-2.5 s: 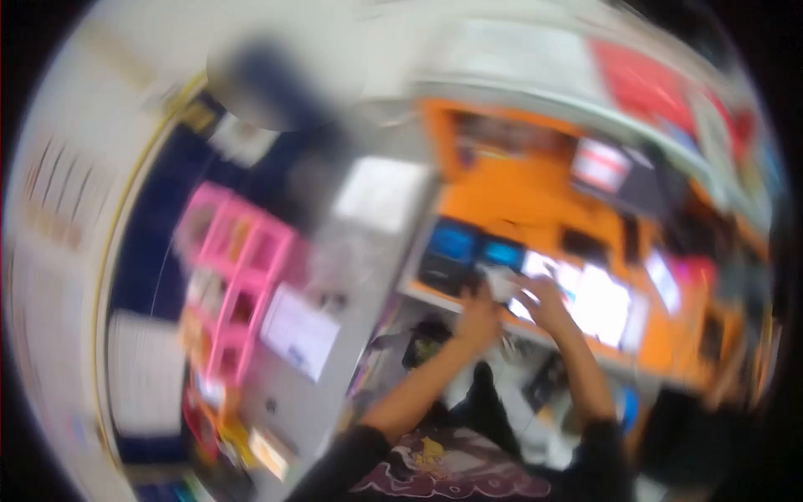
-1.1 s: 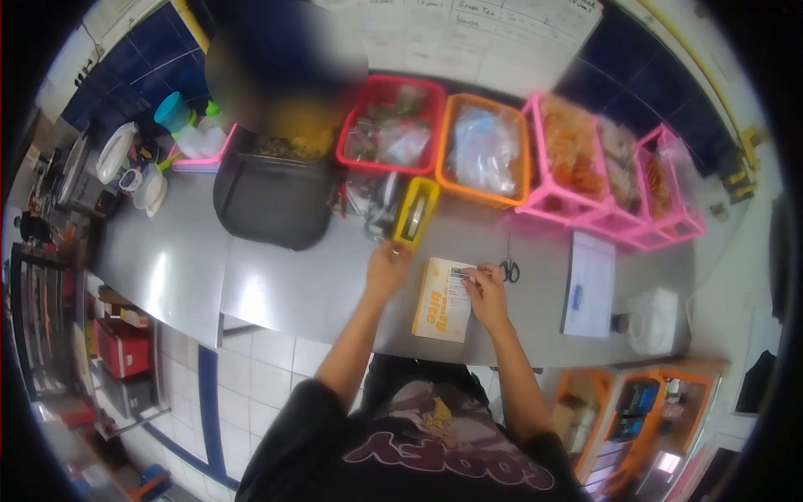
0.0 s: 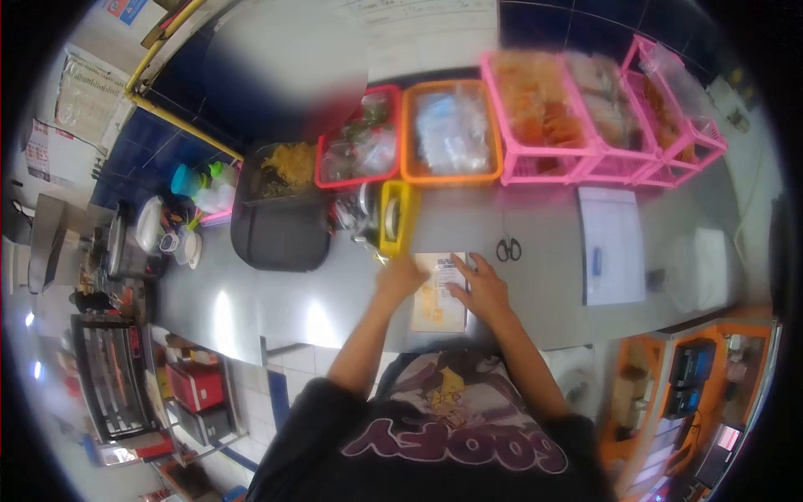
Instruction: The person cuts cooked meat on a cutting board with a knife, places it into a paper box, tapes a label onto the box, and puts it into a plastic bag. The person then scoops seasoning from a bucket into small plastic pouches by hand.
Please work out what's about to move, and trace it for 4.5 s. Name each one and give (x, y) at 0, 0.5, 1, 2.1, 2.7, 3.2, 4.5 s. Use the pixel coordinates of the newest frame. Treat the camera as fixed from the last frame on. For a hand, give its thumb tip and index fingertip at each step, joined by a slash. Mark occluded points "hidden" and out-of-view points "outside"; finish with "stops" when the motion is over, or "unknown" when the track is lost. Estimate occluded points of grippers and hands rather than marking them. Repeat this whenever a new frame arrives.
red marker pen: hidden hidden hidden (326, 228) (408, 313) (418, 308) (330, 227)
left hand: (427, 274)/(409, 276) (384, 250)/(388, 252) (404, 291)/(406, 290) (331, 230)/(319, 233) (430, 303)/(426, 301) (438, 300)/(434, 299) (342, 232)/(343, 235)
right hand: (452, 288)/(457, 257) (452, 290)/(452, 276) (469, 292)/(455, 280) (453, 306)/(455, 281) (458, 300)/(452, 284) (460, 301)/(454, 284) (483, 304)/(493, 277)

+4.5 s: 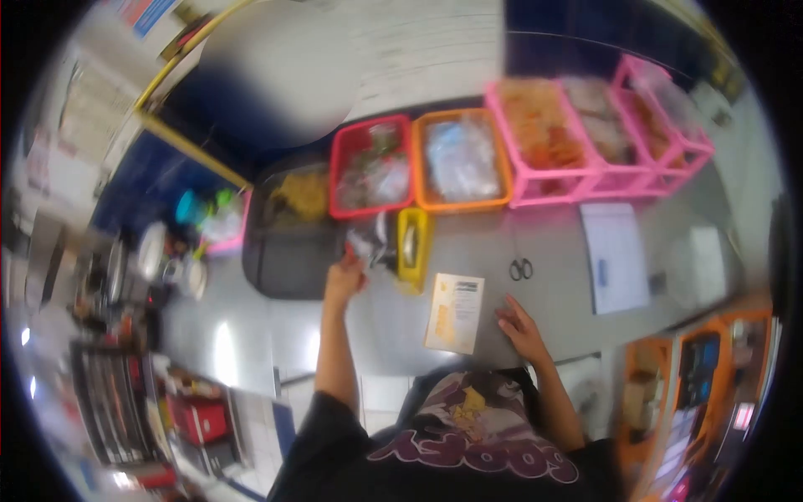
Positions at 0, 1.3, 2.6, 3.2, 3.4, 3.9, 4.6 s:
clear plastic carrier bag: hidden (713, 270) (730, 268) (751, 332) (713, 379) (655, 423) (668, 483)
left hand: (361, 261)/(362, 264) (561, 375)/(552, 361) (585, 380)/(579, 374) (744, 350)/(737, 337) (718, 361)/(709, 352) (679, 412)/(670, 414) (731, 413)/(742, 391)
right hand: (502, 322)/(509, 296) (697, 272)/(696, 270) (743, 270)/(738, 274) (736, 370)/(741, 364) (712, 392)/(718, 381) (657, 421)/(644, 402) (659, 485)/(662, 478)

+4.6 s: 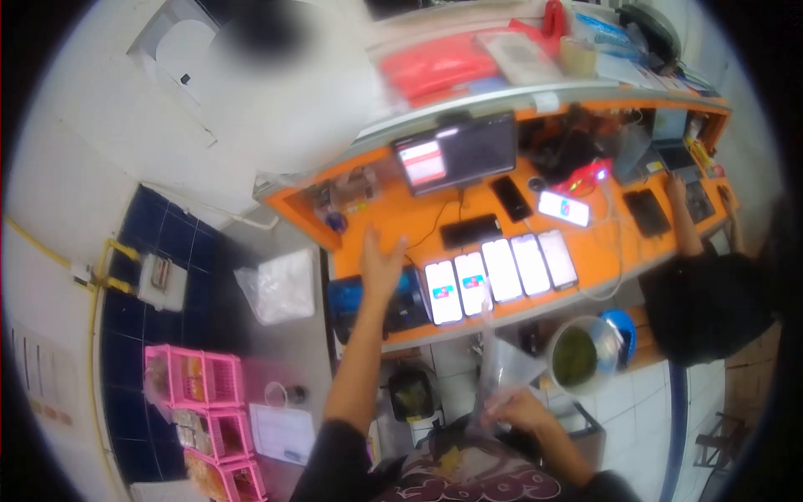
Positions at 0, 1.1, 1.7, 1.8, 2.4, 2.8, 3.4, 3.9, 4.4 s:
clear plastic carrier bag: (499, 376) (419, 413) outside outside outside outside outside outside outside
left hand: (401, 240)/(369, 224) (417, 422)/(422, 428) outside outside outside outside outside outside outside
right hand: (490, 410)/(481, 403) (407, 416)/(404, 417) (373, 497)/(356, 501) outside outside outside outside outside outside

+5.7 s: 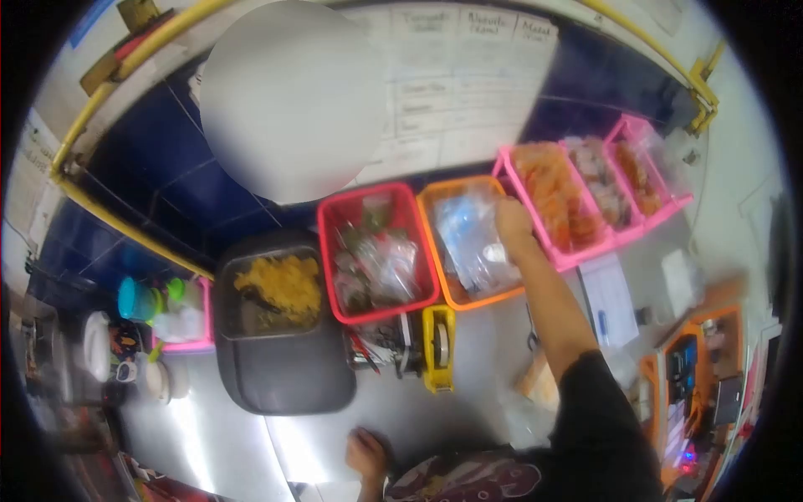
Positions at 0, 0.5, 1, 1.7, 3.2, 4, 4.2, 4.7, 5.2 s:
white and yellow paper box: (541, 382) (541, 382) (541, 382) (541, 382) (541, 382) (541, 382) (554, 400) (562, 427) (537, 396)
clear plastic carrier bag: (529, 402) (529, 402) (529, 402) (552, 385) (557, 396) (566, 369) (588, 355) (591, 403) (546, 387)
small clear plastic packet: (492, 223) (461, 370) (594, 414) hidden hidden hidden hidden hidden hidden
left hand: (360, 430)/(360, 431) (448, 387)/(443, 363) (586, 413)/(595, 403) (588, 334)/(576, 328) (567, 397)/(560, 371) (574, 431)/(568, 411) (553, 445)/(531, 420) (495, 423)/(498, 418) (392, 361)/(395, 348)
right hand: (499, 206)/(502, 200) (518, 369)/(501, 358) (619, 363)/(636, 336) (673, 369)/(679, 328) (580, 427)/(578, 389) (549, 376)/(543, 355) (583, 364)/(561, 359) (577, 401)/(562, 378) (565, 376)/(545, 364)

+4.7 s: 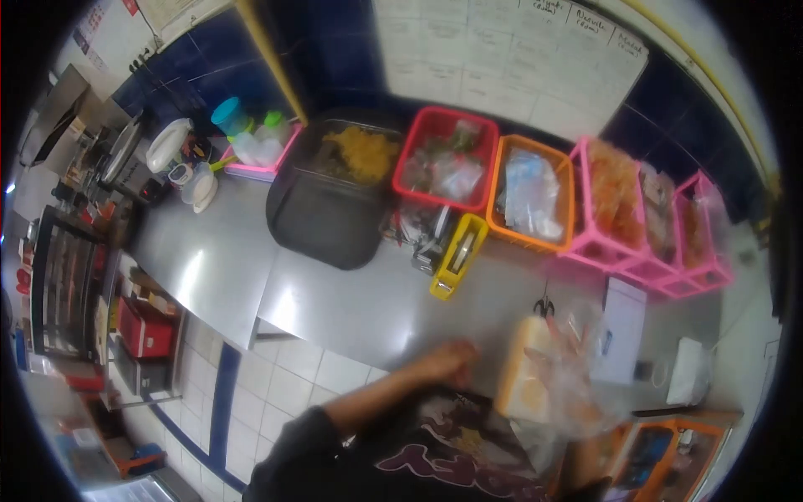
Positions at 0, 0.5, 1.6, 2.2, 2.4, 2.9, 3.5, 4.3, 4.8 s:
white and yellow paper box: (531, 369) (517, 364) (535, 357) (522, 355) (522, 355) (522, 355) (522, 355) (598, 381) (578, 444)
printed paper label: hidden hidden (560, 369) hidden hidden hidden hidden hidden (609, 451)
clear plastic carrier bag: (565, 379) (530, 365) (514, 384) (552, 364) (552, 364) (548, 362) (548, 358) (633, 394) (572, 472)
left hand: (472, 339)/(476, 344) (419, 238)/(427, 229) (519, 372)/(519, 367) (529, 377)/(528, 376) (528, 375)/(528, 376) (528, 374)/(527, 376) (525, 376)/(525, 372) (619, 379)/(618, 383) (604, 441)/(610, 454)
right hand: (557, 344)/(552, 318) (551, 356)/(539, 336) (536, 384)/(540, 371) (542, 371)/(529, 382) (543, 370)/(529, 381) (536, 369)/(523, 377) (543, 367)/(534, 375) (634, 395)/(631, 391) (571, 495)/(589, 490)

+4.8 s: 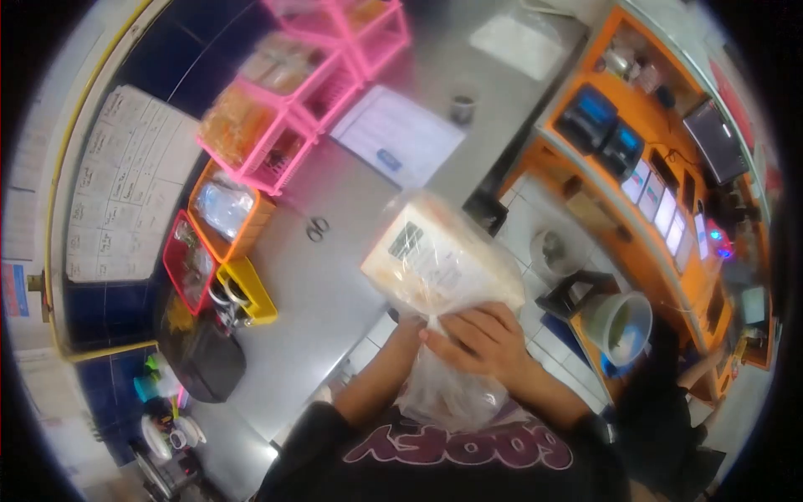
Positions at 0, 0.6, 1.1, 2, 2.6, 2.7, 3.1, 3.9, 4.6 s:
white and yellow paper box: (442, 266) (549, 239) (719, 135) hidden hidden hidden hidden hidden hidden
printed paper label: (423, 255) (584, 217) hidden hidden hidden hidden hidden hidden hidden
clear plastic carrier bag: (444, 307) (562, 273) (736, 152) hidden hidden hidden hidden hidden hidden
brown stool: hidden hidden hidden (509, 410) (509, 410) (516, 416) (522, 383) (483, 390) (498, 346)
left hand: (415, 250)/(462, 238) (544, 219)/(571, 235) (560, 162)/(570, 192) (611, 224)/(600, 237) (592, 307)/(574, 310) (579, 313)/(560, 312) (574, 298)/(555, 293) (525, 361)/(504, 334) (527, 325)/(516, 294)
right hand: (450, 342)/(433, 330) (594, 290)/(599, 277) (740, 130)/(742, 124) (474, 442)/(469, 444) (554, 433)/(549, 433) (584, 421)/(576, 424) (592, 392)/(589, 390) (532, 399)/(536, 381) (531, 361)/(537, 346)

